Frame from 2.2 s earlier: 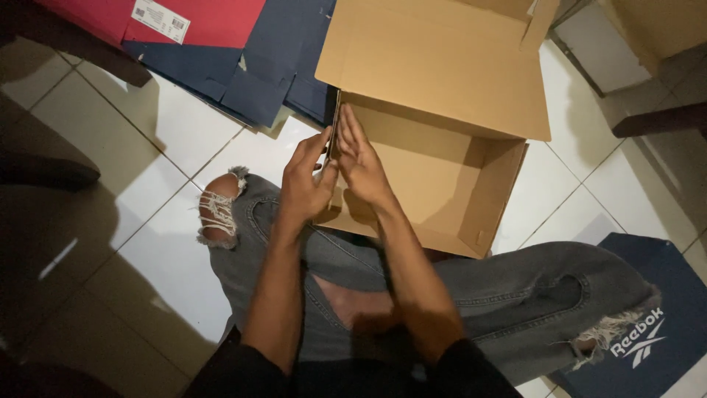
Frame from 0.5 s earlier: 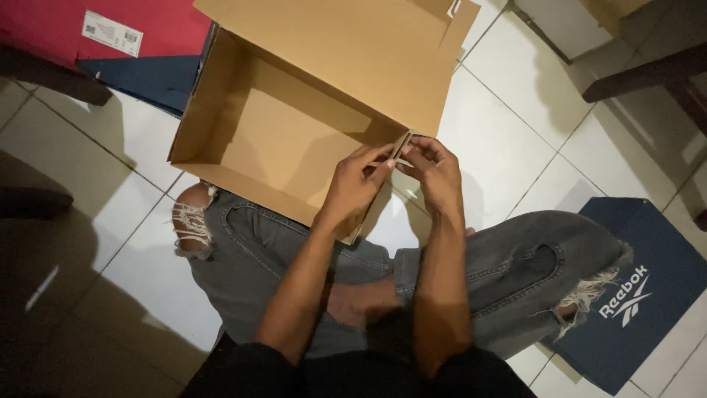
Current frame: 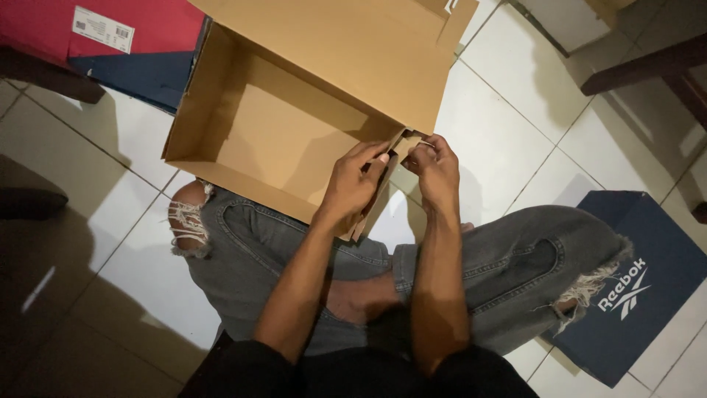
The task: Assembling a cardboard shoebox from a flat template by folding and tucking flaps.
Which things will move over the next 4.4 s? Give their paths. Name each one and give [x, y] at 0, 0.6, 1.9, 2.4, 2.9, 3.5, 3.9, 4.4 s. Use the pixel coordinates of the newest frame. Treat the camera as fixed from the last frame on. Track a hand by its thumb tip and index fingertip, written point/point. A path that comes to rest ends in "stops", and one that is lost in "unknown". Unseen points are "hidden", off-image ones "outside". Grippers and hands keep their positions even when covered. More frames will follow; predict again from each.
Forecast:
left hand: [385, 156]/[390, 142] [389, 162]/[392, 141] [389, 156]/[392, 143] [386, 155]/[390, 144] [387, 150]/[384, 141] [393, 157]/[393, 157] [395, 161]/[397, 142] [382, 199]/[377, 180]
right hand: [414, 153]/[417, 141] [414, 153]/[418, 141] [408, 149]/[414, 145] [403, 146]/[407, 138] [400, 145]/[406, 134] [400, 135]/[402, 132] [396, 132]/[399, 131] [398, 125]/[397, 126]

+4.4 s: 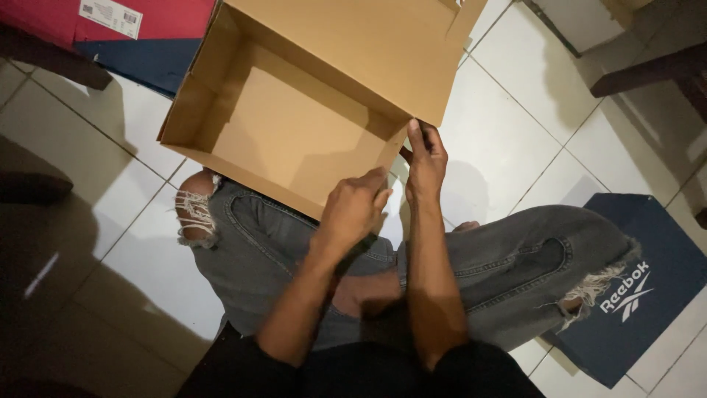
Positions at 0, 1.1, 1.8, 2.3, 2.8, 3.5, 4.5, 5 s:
brown cardboard shoebox with hinged lid: [316, 77] [383, 89] [341, 57] [346, 56] [350, 49] [390, 49] [340, 56] [344, 53]
left hand: [391, 195]/[385, 176] [272, 142]/[265, 125] [333, 168]/[339, 154] [272, 123]/[270, 115] [337, 143]/[346, 153] [284, 134]/[293, 143] [319, 159]/[311, 149] [244, 144]/[246, 141]
right hand: [410, 121]/[408, 121] [472, 131]/[490, 114] [452, 129]/[490, 124] [423, 126]/[440, 141] [438, 133]/[459, 133] [433, 138]/[438, 144] [409, 149]/[429, 134] [434, 146]/[434, 135]

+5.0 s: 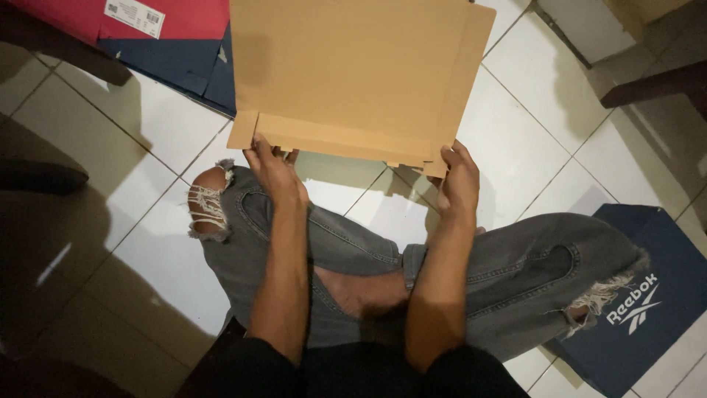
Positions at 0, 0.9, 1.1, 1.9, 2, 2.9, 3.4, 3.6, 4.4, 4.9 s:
left hand: [258, 140]/[259, 138] [241, 127]/[245, 120] [238, 129]/[238, 126] [231, 128]/[236, 118] [232, 124]/[239, 114] [281, 125]/[249, 122] [283, 125]/[250, 123] [281, 127]/[247, 126] [258, 120]/[256, 117] [263, 121]/[262, 132]
right hand: [446, 148]/[446, 137] [439, 146]/[435, 141] [438, 147]/[439, 143] [430, 142]/[437, 137] [430, 141]/[435, 138] [419, 148]/[425, 140] [416, 151]/[424, 142] [414, 150]/[423, 143] [433, 146]/[440, 144] [445, 152]/[450, 156]

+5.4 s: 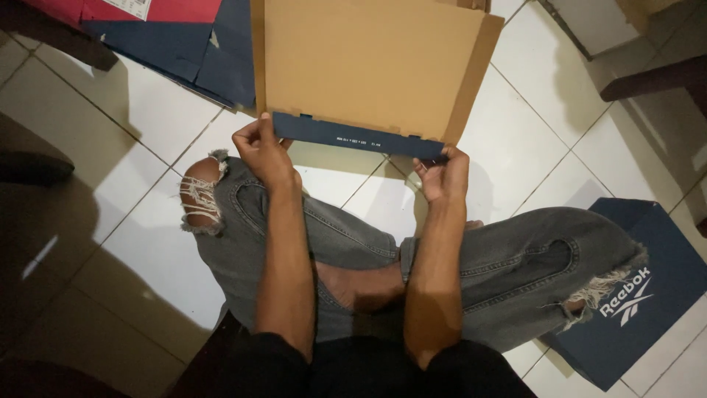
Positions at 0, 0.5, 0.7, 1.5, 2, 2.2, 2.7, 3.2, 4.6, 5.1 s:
brown cardboard shoebox with hinged lid: [372, 49] [371, 50] [371, 51] [372, 57] [372, 60] [374, 60] [368, 64] [364, 66] [437, 91] [453, 103]
left hand: [265, 115]/[257, 126] [266, 122]/[256, 128] [264, 120]/[254, 128] [290, 136]/[255, 122] [287, 139]/[249, 126] [296, 131]/[263, 125] [293, 126]/[281, 124] [278, 127]/[270, 124] [325, 153]/[323, 143] [340, 172]/[338, 163]
right hand: [439, 148]/[436, 146] [427, 141]/[430, 141] [423, 140]/[430, 142] [417, 146]/[427, 139] [410, 151]/[422, 139] [411, 149]/[422, 140] [391, 159]/[411, 159] [374, 177]/[384, 165] [341, 214]/[340, 225] [358, 174]/[354, 169]

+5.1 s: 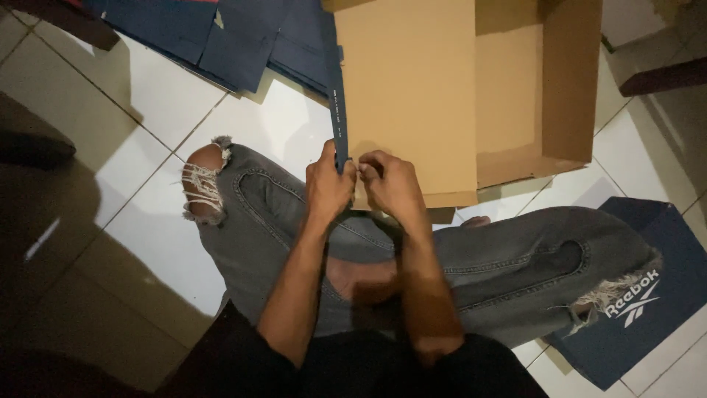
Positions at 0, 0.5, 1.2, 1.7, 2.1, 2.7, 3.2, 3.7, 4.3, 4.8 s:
brown cardboard shoebox with hinged lid: [466, 94] [476, 104] [484, 110] [473, 121] [468, 122] [464, 124] [470, 120] [473, 115] stops
left hand: [346, 162]/[344, 152] [357, 144]/[359, 143] [357, 149]/[363, 160] [345, 129]/[333, 122] [332, 128]/[325, 121] [331, 134]/[328, 133] [329, 128]/[331, 129] [332, 124]/[330, 132] [336, 128]/[332, 127] [322, 113]/[324, 131]
right hand: [365, 165]/[360, 159] [367, 164]/[358, 157] [366, 174]/[368, 153] [358, 205]/[366, 176] [358, 196]/[358, 182] [349, 150]/[347, 136] [348, 140]/[349, 127] [343, 136]/[344, 121] [347, 130]/[347, 115] [345, 132]/[342, 114]

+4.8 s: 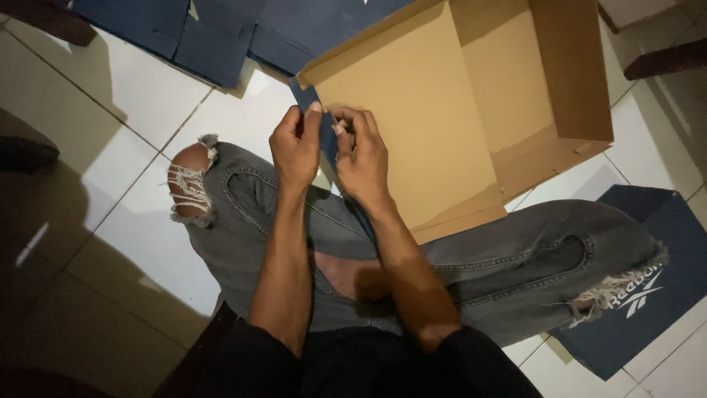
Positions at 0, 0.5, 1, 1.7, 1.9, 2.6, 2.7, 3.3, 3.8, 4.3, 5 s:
brown cardboard shoebox with hinged lid: [470, 105] [470, 103] [470, 103] [462, 105] [460, 105] [460, 107] [458, 106] [466, 99] [468, 88] [460, 88] [455, 87]
left hand: [312, 107]/[316, 126] [305, 108]/[320, 122] [302, 111]/[311, 104] [290, 100]/[290, 88] [288, 98]/[293, 77] [289, 96]/[294, 76] [289, 96]/[291, 77] [315, 109]/[310, 89] [328, 116]/[329, 96] [327, 114]/[333, 101] [321, 114]/[322, 95]
right hand: [337, 127]/[333, 108] [336, 128]/[331, 113] [318, 157]/[337, 129] [325, 162]/[327, 145] [324, 160]/[325, 145] [323, 153]/[322, 135] [324, 150]/[322, 132] [342, 174]/[352, 160] [347, 179]/[348, 149] [325, 175]/[331, 151] [379, 201]/[369, 181]

